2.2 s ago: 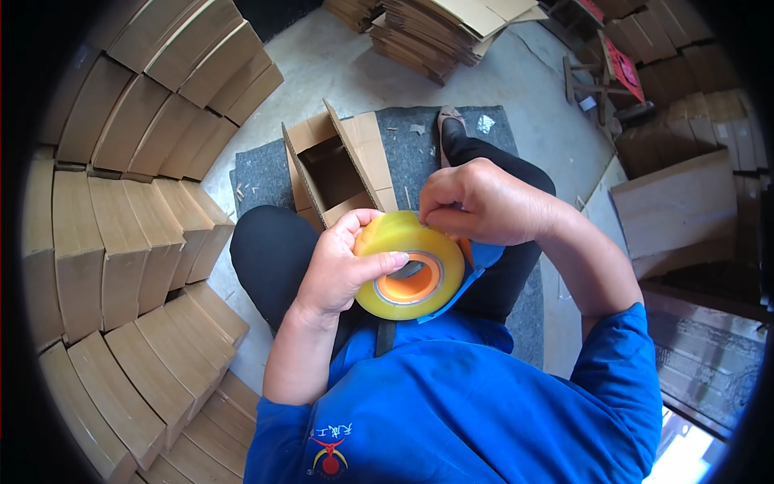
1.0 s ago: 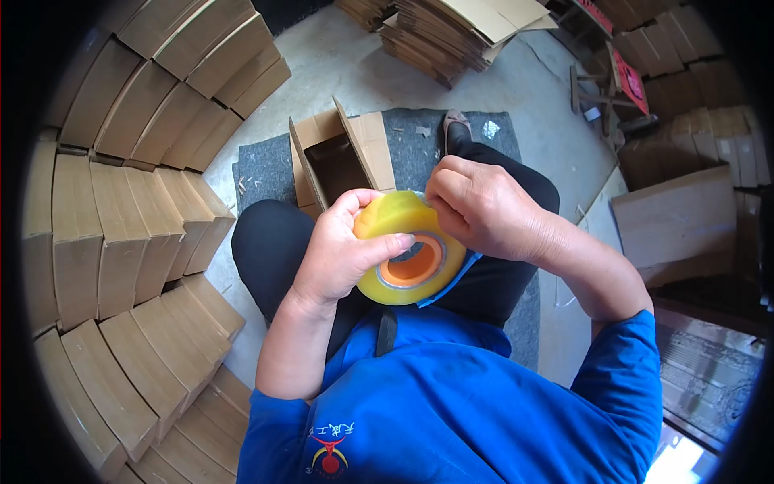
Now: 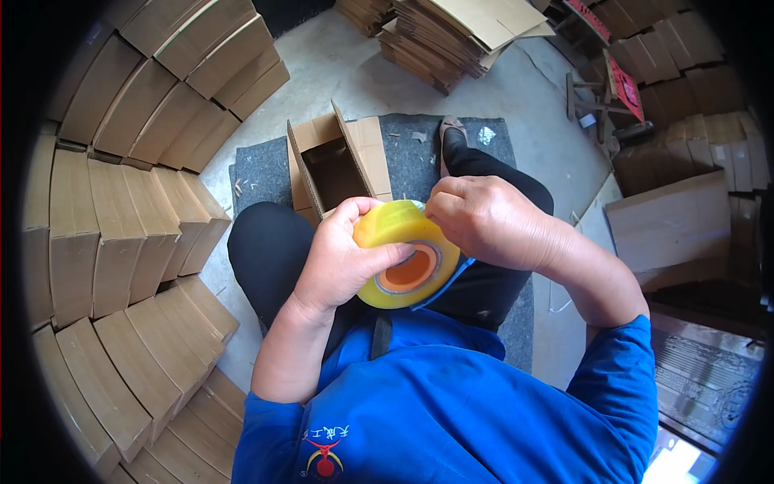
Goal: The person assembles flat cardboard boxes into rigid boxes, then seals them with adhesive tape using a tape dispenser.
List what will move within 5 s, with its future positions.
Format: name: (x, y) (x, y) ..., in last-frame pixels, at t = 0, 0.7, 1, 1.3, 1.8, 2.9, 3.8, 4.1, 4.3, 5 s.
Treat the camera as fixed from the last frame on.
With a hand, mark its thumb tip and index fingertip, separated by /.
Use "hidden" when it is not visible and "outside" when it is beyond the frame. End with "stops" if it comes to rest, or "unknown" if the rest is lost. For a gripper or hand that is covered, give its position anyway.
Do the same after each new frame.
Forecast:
blue and orange tape dispenser with yellow tape roll: (411, 254) (409, 251) (407, 249) (408, 251) (407, 252) (406, 261) (411, 281) stops
left hand: (411, 244)/(394, 210) (414, 255)/(395, 213) (409, 250)/(389, 211) (412, 251)/(391, 214) (414, 247)/(393, 214) (413, 259)/(395, 221) (410, 276)/(404, 236) (411, 277)/(406, 240) (413, 277)/(407, 242) unknown
right hand: (444, 223)/(438, 213) (441, 218)/(437, 210) (442, 222)/(438, 219) (442, 230)/(440, 219) (427, 233)/(439, 213) (439, 238)/(436, 229) (442, 253)/(440, 246) (442, 253)/(439, 247) (439, 255)/(439, 247) (445, 268)/(448, 258)

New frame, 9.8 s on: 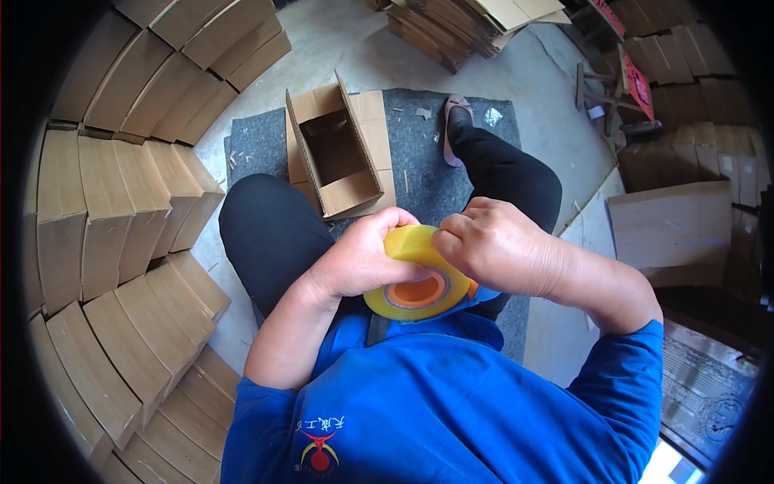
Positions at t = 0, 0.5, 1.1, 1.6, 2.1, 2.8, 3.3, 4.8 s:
blue and orange tape dispenser with yellow tape roll: (421, 273) (423, 275) (425, 276) (418, 266) (417, 208) (395, 167) (385, 168) (408, 225)
left hand: (429, 274)/(423, 235) (428, 276)/(420, 234) (431, 279)/(422, 236) (424, 270)/(411, 230) (419, 239)/(387, 195) (387, 203)/(357, 176) (378, 211)/(330, 173) (366, 237)/(362, 169)
right hand: (452, 255)/(450, 241) (441, 243)/(444, 244) (433, 248)/(435, 244) (436, 218)/(445, 217) (473, 156)/(470, 166) (470, 131)/(461, 136) (465, 136)/(451, 133) (442, 289)/(427, 194)

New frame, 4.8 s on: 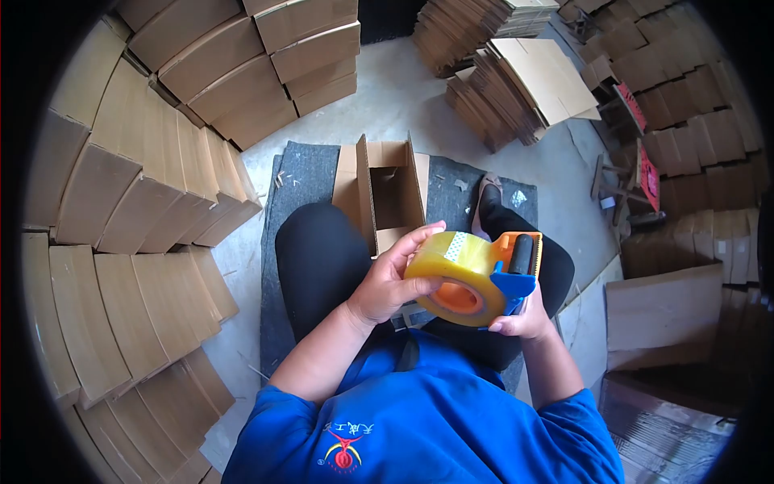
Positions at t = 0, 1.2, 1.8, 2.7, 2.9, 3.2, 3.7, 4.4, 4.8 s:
blue and orange tape dispenser with yellow tape roll: (472, 277) (472, 304) (457, 295) (449, 284) (452, 268) (459, 256) (455, 267) (485, 262) (467, 250)
left hand: (442, 280)/(441, 226) (428, 271)/(430, 277) (436, 288)/(418, 291) (438, 279)/(421, 277) (448, 252)/(434, 251) (448, 238)/(437, 239) (445, 269)/(428, 273) (461, 353)/(454, 363) (449, 313)/(457, 317)
right hand: (492, 328)/(485, 257) (485, 335)/(487, 289) (461, 331)/(474, 280) (450, 320)/(465, 277) (453, 302)/(472, 260) (451, 289)/(475, 248) (449, 305)/(472, 261) (454, 293)/(479, 263) (446, 299)/(467, 265)

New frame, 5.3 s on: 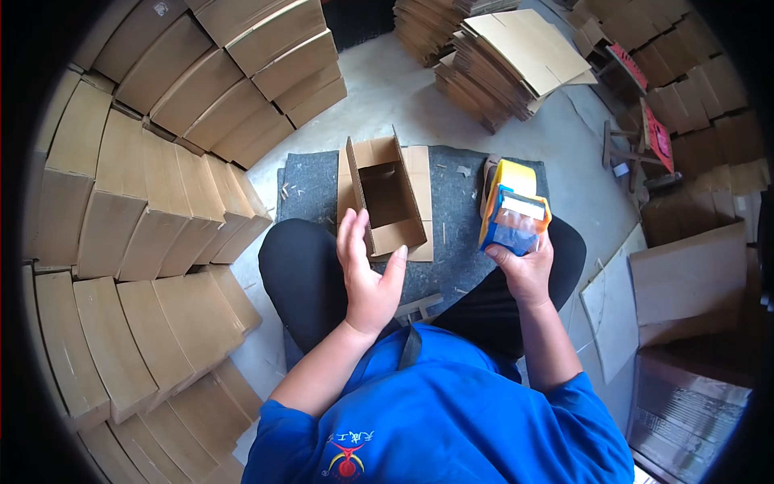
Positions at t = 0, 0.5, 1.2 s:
blue and orange tape dispenser with yellow tape roll: (513, 209) (512, 209) (597, 203)
left hand: (400, 251)/(364, 212) (411, 209)/(373, 175) (410, 237)/(389, 190)
right hand: (487, 248)/(512, 216) (493, 244)/(510, 208) (605, 249)/(600, 190)

